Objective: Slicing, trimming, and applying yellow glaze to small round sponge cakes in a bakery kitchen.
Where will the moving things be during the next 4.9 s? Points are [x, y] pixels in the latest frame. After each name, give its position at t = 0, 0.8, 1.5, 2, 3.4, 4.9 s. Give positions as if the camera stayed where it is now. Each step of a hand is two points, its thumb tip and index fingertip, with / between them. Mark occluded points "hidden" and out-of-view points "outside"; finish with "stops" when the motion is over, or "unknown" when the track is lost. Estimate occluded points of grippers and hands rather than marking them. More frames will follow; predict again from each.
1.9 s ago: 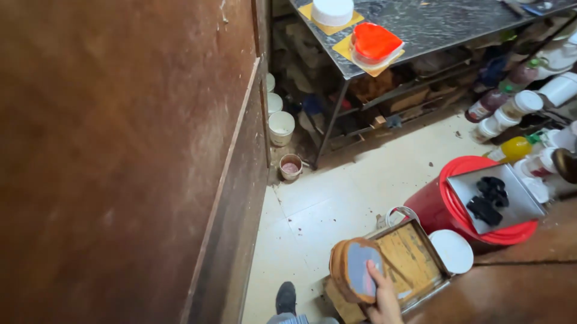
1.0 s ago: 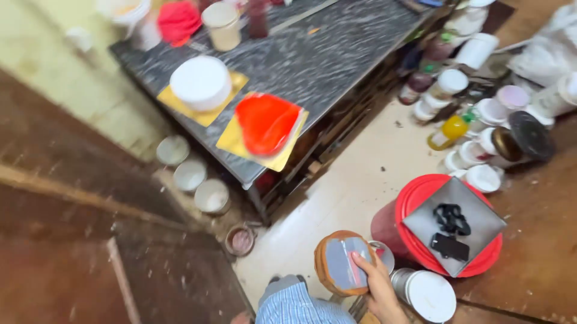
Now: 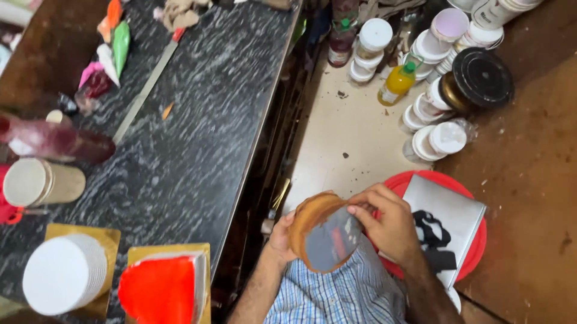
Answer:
round sponge cake: [323, 231] [310, 73] [291, 24] [304, 28] [317, 20] [295, 88]
round grey baking liner: [333, 238] [322, 65] [313, 35] [308, 14] outside hidden
left hand: [290, 212]/[327, 195] [289, 73]/[307, 69] [291, 17]/[259, 21] [290, 25]/[274, 30] [284, 39]/[289, 27] [274, 84]/[275, 84]
right hand: [352, 207]/[353, 199] [329, 75]/[326, 67] [317, 19]/[316, 18] [319, 19]/[305, 16] outside outside

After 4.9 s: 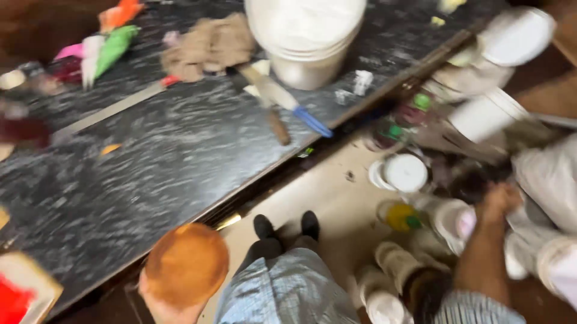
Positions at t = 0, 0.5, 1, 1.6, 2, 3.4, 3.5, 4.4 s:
round sponge cake: [186, 265] [119, 212] [144, 183] [154, 175] [152, 176] [156, 177] [154, 175] [143, 183]
long knife with wooden handle: [269, 108] [267, 107] [256, 120] [190, 156] [181, 161] [183, 214] [181, 211] [229, 175]
left hand: [157, 259]/[183, 235] [148, 211]/[101, 194] [140, 186]/[121, 182] [137, 178]/[132, 175] [140, 175]/[134, 171] [128, 189]/[123, 178] [128, 189]/[123, 178] [206, 187]/[172, 162]
right hand: [492, 180]/[496, 177] [282, 147]/[286, 131] [271, 161]/[265, 143] [213, 182]/[214, 194] [203, 191]/[205, 205] [202, 241]/[206, 252] [201, 242]/[205, 253] [239, 188]/[226, 204]

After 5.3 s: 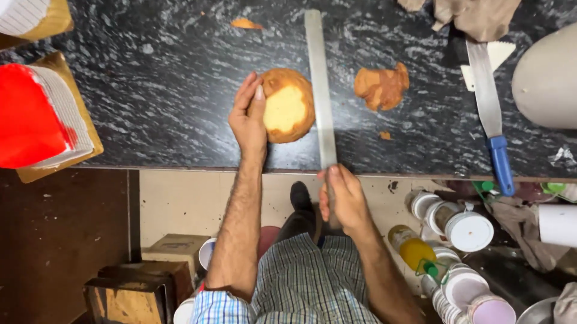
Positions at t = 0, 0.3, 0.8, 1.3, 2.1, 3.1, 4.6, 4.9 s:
long knife with wooden handle: [323, 117] [319, 111] [307, 139] [305, 150] [293, 151] [280, 149] [366, 115] [326, 123]
left hand: [263, 93]/[261, 81] [259, 89]/[259, 78] [257, 89]/[258, 80] [249, 90]/[254, 78] [250, 88]/[255, 76] [241, 95]/[234, 75] [282, 115]/[256, 77] [275, 87]/[263, 68]
right hand: [337, 169]/[321, 178] [327, 159]/[316, 173] [318, 188]/[310, 201] [313, 199]/[307, 212] [301, 200]/[297, 211] [290, 202]/[288, 210] [357, 187]/[361, 175] [338, 166]/[324, 176]

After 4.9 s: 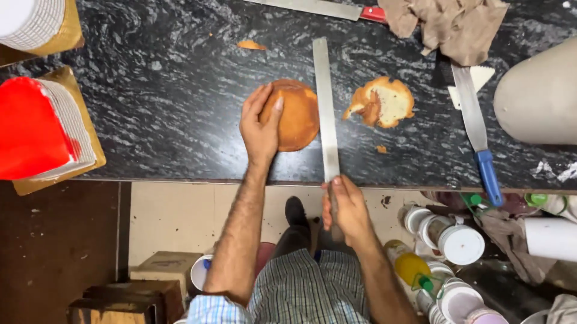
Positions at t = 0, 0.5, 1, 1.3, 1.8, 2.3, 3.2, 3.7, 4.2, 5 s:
long knife with wooden handle: [327, 135] [324, 148] [322, 136] [317, 154] [308, 156] [307, 140] [301, 138] [297, 163] [288, 157] [276, 169]
left hand: [279, 102]/[268, 84] [288, 100]/[268, 83] [287, 101]/[268, 85] [286, 100]/[267, 84] [285, 101]/[267, 85] [279, 99]/[269, 85] [257, 100]/[253, 82] [256, 101]/[250, 83] [255, 104]/[248, 85] [250, 103]/[241, 82]
right hand: [339, 177]/[325, 186] [330, 188]/[318, 199] [327, 179]/[317, 191] [325, 194]/[315, 207] [314, 196]/[306, 208] [315, 182]/[307, 194] [309, 183]/[302, 197] [307, 200]/[300, 212] [298, 200]/[293, 212] [294, 215]/[290, 225]

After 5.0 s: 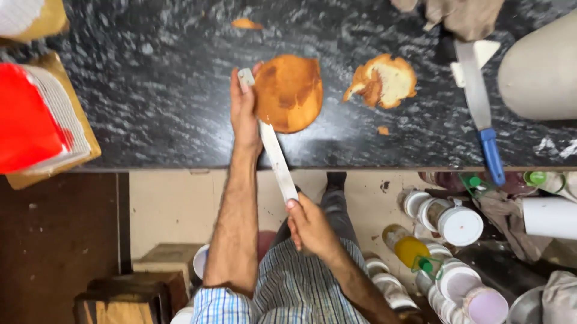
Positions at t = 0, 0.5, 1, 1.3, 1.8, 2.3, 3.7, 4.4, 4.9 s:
round sponge cake: [288, 94] [313, 84] [237, 76] [267, 80] [276, 85] [273, 95] [267, 110] [265, 119] [267, 122]
long knife with wooden handle: [276, 157] [374, 139] [321, 144] [354, 113] [309, 92] [309, 120] [307, 138] [310, 161] [313, 166]
left hand: [247, 90]/[237, 70] [315, 84]/[279, 59] [221, 87]/[213, 67] [331, 140]/[307, 93] [297, 67]/[276, 44] [292, 73]/[259, 51] [283, 83]/[248, 68] [278, 90]/[246, 84] [279, 95]/[252, 92]
right hand: [295, 204]/[291, 214] [372, 188]/[387, 168] [327, 192]/[338, 167] [357, 175]/[370, 151] [309, 149]/[320, 130] [315, 170]/[323, 155] [311, 189]/[320, 177] [318, 214]/[325, 201] [319, 224]/[327, 210]

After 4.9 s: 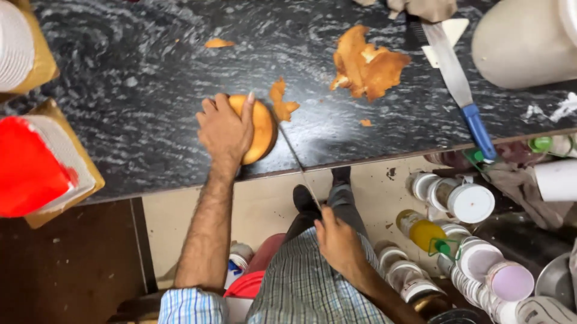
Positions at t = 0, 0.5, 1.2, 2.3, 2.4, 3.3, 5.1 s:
round sponge cake: [247, 129] [246, 130] [246, 128] [239, 143] [239, 135] [160, 114] outside
long knife with wooden handle: [299, 164] [300, 170] [280, 134] [294, 173] [304, 180] hidden [360, 90]
wide golden cake crust slice: [370, 64] [370, 64] [370, 64] [370, 64] [370, 64] [338, 69] [293, 93]
left hand: [254, 101]/[228, 101] [250, 102]/[223, 105] [261, 104]/[227, 99] [245, 111]/[219, 115] [238, 109]/[207, 118] [142, 108]/[124, 112] [177, 201]/[177, 208]
right hand: [313, 219]/[319, 204] [315, 221]/[321, 206] [298, 187]/[305, 178] [317, 221]/[322, 209] [326, 232]/[332, 219] [390, 158]/[390, 140] [370, 151]/[367, 137]

